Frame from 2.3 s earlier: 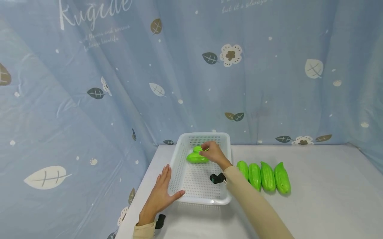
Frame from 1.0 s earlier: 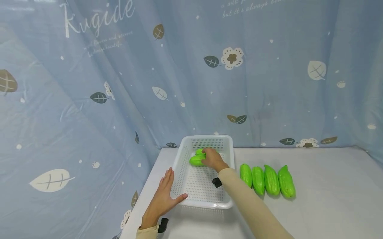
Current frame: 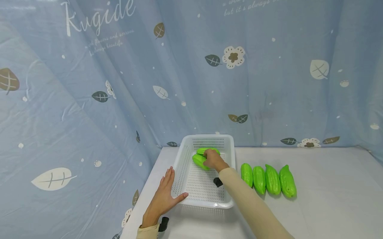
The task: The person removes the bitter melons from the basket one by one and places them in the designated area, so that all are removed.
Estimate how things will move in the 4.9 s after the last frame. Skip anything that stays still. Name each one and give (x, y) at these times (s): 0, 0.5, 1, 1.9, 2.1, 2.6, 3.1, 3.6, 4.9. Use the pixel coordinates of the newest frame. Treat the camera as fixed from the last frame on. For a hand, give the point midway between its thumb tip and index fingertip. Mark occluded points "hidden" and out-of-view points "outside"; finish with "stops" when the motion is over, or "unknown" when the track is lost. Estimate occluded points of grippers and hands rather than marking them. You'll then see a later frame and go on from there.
green bitter melon: (202, 162) (200, 161) (200, 158) (205, 152) (210, 152) (221, 151) (231, 151) (238, 152) (263, 154)
right hand: (203, 160) (202, 161) (203, 158) (210, 154) (214, 154) (227, 153) (237, 153) (245, 155) (270, 157)

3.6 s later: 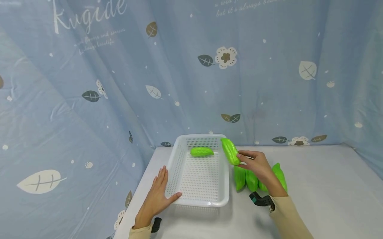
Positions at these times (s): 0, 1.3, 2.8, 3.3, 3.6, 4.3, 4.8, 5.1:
green bitter melon: (230, 151) (255, 152) (268, 151) (275, 153) (279, 153) (289, 161) (293, 167) (295, 168)
right hand: (237, 154) (262, 156) (277, 156) (283, 158) (287, 159) (298, 166) (302, 172) (304, 174)

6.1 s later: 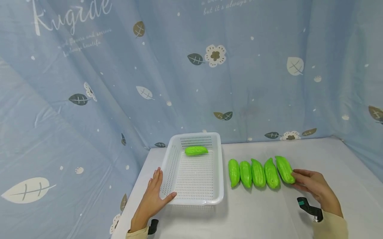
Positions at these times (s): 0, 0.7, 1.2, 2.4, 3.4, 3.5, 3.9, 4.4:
right hand: (295, 173) (294, 176) (294, 177) (295, 151) (249, 137) (245, 137) (227, 138) (209, 143)

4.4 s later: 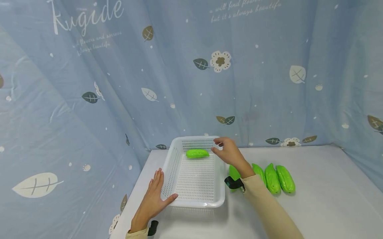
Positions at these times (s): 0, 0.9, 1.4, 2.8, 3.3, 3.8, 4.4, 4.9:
right hand: (212, 146) (198, 151) (198, 153) (197, 155) (197, 158) stops

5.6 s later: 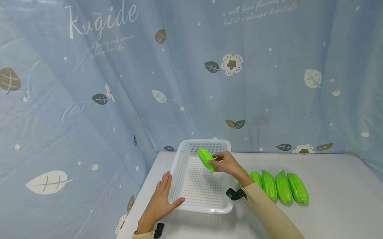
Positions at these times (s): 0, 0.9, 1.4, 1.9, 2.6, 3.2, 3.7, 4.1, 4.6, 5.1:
green bitter melon: (206, 160) (222, 161) (235, 161) (244, 162) (263, 161) (281, 162) (294, 165) (303, 168) (310, 173) (312, 179)
right hand: (209, 161) (225, 162) (239, 162) (249, 162) (269, 163) (288, 164) (302, 168) (312, 172) (319, 177) (321, 182)

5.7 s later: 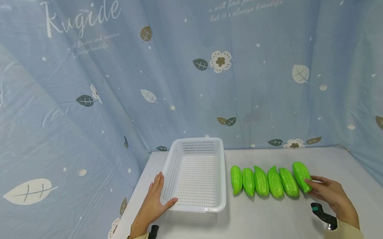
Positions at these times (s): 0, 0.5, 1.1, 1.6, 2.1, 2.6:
right hand: (311, 182) (311, 185) (313, 188) (314, 188) (323, 185) (326, 166)

